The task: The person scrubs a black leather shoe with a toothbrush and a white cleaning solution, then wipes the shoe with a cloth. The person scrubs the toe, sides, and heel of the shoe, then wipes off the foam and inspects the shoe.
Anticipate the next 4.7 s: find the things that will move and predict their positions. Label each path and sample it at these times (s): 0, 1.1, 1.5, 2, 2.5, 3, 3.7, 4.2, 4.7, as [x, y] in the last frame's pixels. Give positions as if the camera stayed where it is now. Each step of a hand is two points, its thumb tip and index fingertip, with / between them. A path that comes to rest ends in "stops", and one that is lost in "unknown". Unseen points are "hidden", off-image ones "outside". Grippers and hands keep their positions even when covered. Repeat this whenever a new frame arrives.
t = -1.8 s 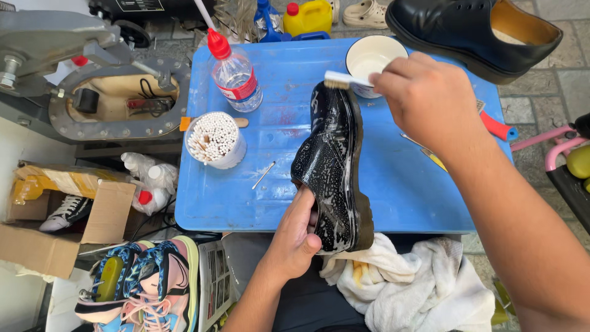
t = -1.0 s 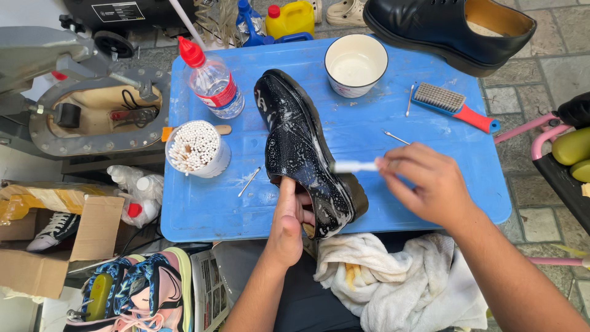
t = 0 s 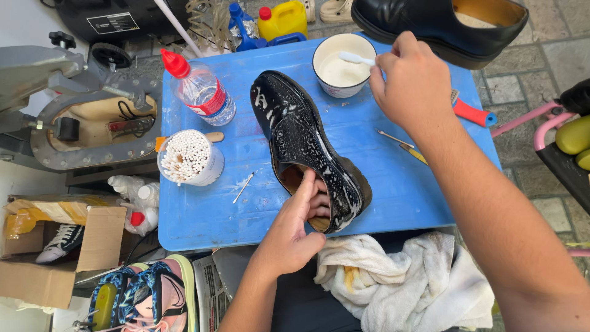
black leather shoe with foam: [307, 152] [319, 140] [320, 141] [313, 137] [314, 140] [307, 146] [297, 167] [296, 170] [301, 169]
white toothbrush: [371, 62] [402, 203] [398, 201] [392, 202] [393, 204] [384, 208] [353, 216] [344, 166] [319, 199]
left hand: [319, 235]/[312, 165] [356, 187]/[349, 163] [357, 186]/[350, 163] [353, 184]/[346, 160] [354, 185]/[347, 161] [322, 183]/[331, 173] [293, 214]/[294, 194] [268, 201]/[279, 180] [250, 198]/[294, 167]
right hand: [374, 69]/[382, 68] [424, 200]/[417, 193] [417, 200]/[414, 189] [408, 200]/[416, 198] [408, 203]/[410, 197] [394, 208]/[397, 198] [360, 218]/[364, 205] [347, 178]/[357, 173] [328, 199]/[339, 195]

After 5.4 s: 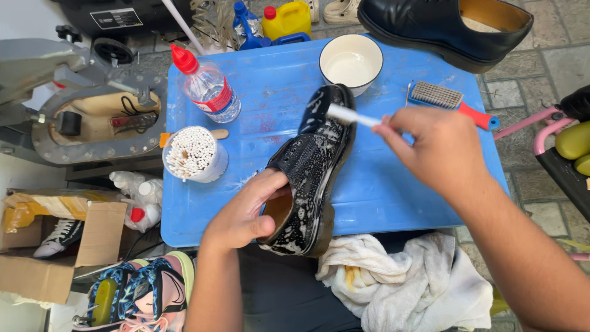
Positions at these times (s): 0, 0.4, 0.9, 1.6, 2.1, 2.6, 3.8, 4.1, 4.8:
white toothbrush: [372, 122] [362, 143] [393, 144] [379, 162] [390, 155] [365, 185] [375, 172] [374, 173] [458, 133]
left hand: [269, 224]/[300, 181] [316, 260]/[297, 220] [316, 257]/[301, 216] [314, 254]/[293, 218] [312, 246]/[298, 218] [311, 248]/[298, 219] [308, 246]/[299, 217] [288, 234]/[300, 213] [304, 232]/[308, 200]
right hand: [378, 130]/[391, 130] [368, 145]/[375, 140] [395, 154]/[403, 155] [381, 170]/[390, 176] [390, 165]/[397, 169] [371, 187]/[380, 193] [373, 185]/[380, 186] [373, 188]/[377, 185] [467, 147]/[469, 143]

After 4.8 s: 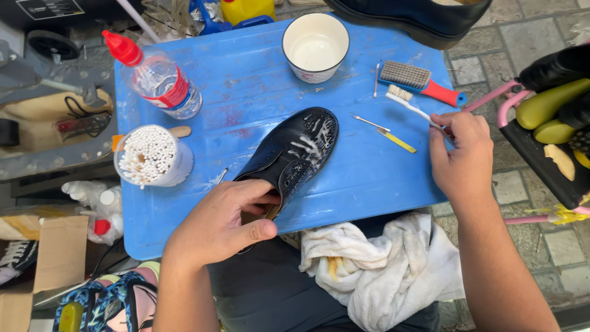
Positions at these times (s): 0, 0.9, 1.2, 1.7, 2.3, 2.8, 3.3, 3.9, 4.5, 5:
black leather shoe with foam: [284, 168] [288, 169] [285, 169] [271, 176] [271, 176] [271, 176] [278, 170] [271, 175] [275, 168] [271, 167]
white toothbrush: [424, 115] [421, 134] stops
stained white cloth: [383, 267] [393, 273] [381, 271] [391, 263] [361, 260] [379, 230] [373, 218] [357, 211] [360, 204] [342, 205]
left hand: [275, 232]/[280, 196] [279, 220]/[276, 197] [282, 216]/[278, 200] [361, 262]/[341, 223] [324, 216]/[319, 201] [301, 226]/[304, 211] [270, 205]/[263, 203] [270, 204]/[267, 195] [271, 216]/[270, 186] [267, 214]/[268, 188]
right hand: [433, 128]/[435, 124] [375, 258]/[376, 231] [377, 245]/[378, 250] [398, 215]/[374, 222] [348, 255]/[356, 224] [426, 178]/[390, 166] [336, 121]/[338, 114] [299, 157]/[275, 136] [317, 147]/[298, 123] [318, 166]/[297, 143]

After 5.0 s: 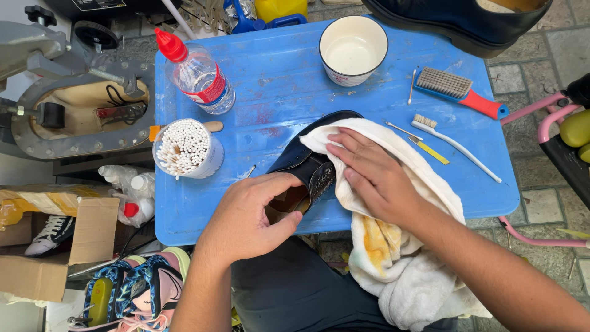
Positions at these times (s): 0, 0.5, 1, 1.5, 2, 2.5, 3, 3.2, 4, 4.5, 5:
black leather shoe with foam: [304, 171] [301, 168] [309, 172] [313, 168] [307, 166] [300, 171] [298, 154] [307, 148] [310, 162] [308, 168] [319, 136]
stained white cloth: [401, 226] [396, 224] [397, 225] [404, 235] [395, 222] [396, 218] [389, 217] [382, 230] [383, 219] [370, 219] [370, 238]
left hand: [297, 217]/[299, 191] [296, 214]/[302, 191] [292, 200]/[300, 189] [299, 207]/[299, 203] [295, 203]/[301, 198] [288, 191]/[293, 187] [280, 167]/[287, 160] [285, 164]/[294, 152] [299, 173]/[309, 167] [298, 178]/[306, 171] [303, 183]/[306, 167]
right hand: [350, 172]/[330, 147] [362, 174]/[341, 170] [360, 169]/[358, 127] [336, 225]/[351, 183] [359, 157]/[362, 103] [359, 182]/[368, 125] [300, 227]/[320, 158] [301, 243]/[289, 197] [362, 111]/[355, 83] [328, 145]/[314, 122] [317, 207]/[285, 183]

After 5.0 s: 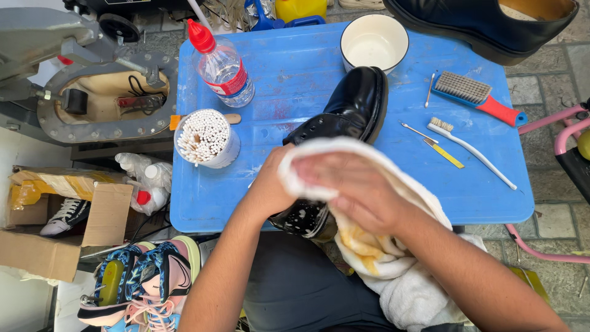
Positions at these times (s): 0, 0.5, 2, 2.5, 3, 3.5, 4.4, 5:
black leather shoe with foam: [334, 131] [317, 156] [329, 153] [330, 153] [327, 151] [327, 150] [326, 148] [317, 135]
stained white cloth: [383, 231] [382, 217] [412, 223] [409, 227] [405, 231] [399, 238] [405, 239] [410, 215]
left hand: [316, 176]/[319, 161] [304, 168]/[312, 162] [306, 167]/[314, 160] [311, 165]/[320, 157] [312, 162]/[317, 157] [312, 164]/[314, 159] [313, 163]/[323, 151] [309, 154]/[321, 138]
right hand: [331, 198]/[301, 173] [339, 159]/[339, 125] [363, 159]/[358, 148] [367, 170]/[351, 164] [358, 188]/[341, 176] [346, 229]/[329, 225] [366, 192]/[357, 175] [440, 167]/[409, 161]

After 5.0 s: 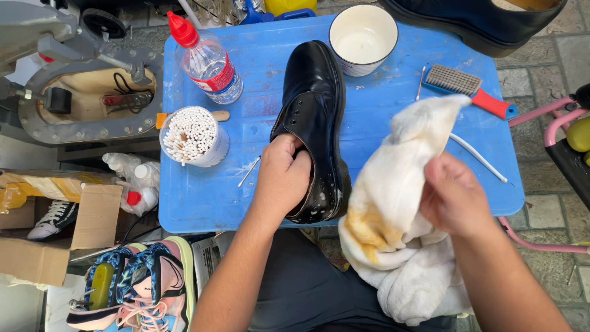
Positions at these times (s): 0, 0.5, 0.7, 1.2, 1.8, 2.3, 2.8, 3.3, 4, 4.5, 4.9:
black leather shoe with foam: [312, 132] [313, 126] [313, 126] [317, 123] [314, 122] [315, 125] [310, 117] [321, 120] [317, 124] stops
stained white cloth: [406, 212] [396, 219] [392, 237] [389, 242] [411, 218] [411, 232] [414, 233] [417, 243] [422, 239] stops
left hand: [304, 151]/[316, 135] [312, 147]/[317, 139] [312, 147]/[315, 139] [328, 161]/[328, 134] [329, 157]/[327, 122] [326, 155]/[321, 131] [350, 152]/[333, 109] [346, 195]/[350, 185] [358, 192]/[362, 183] [356, 195]/[358, 187] [356, 195]/[358, 187]
right hand: [435, 163]/[405, 157] [331, 226]/[323, 205] [337, 246]/[328, 224] [341, 253]/[331, 232] [366, 205]/[359, 185] [358, 218]/[349, 199] [365, 217]/[362, 198] [356, 240]/[352, 226] [380, 218]/[377, 207] [384, 221]/[381, 206] [369, 211]/[378, 185]

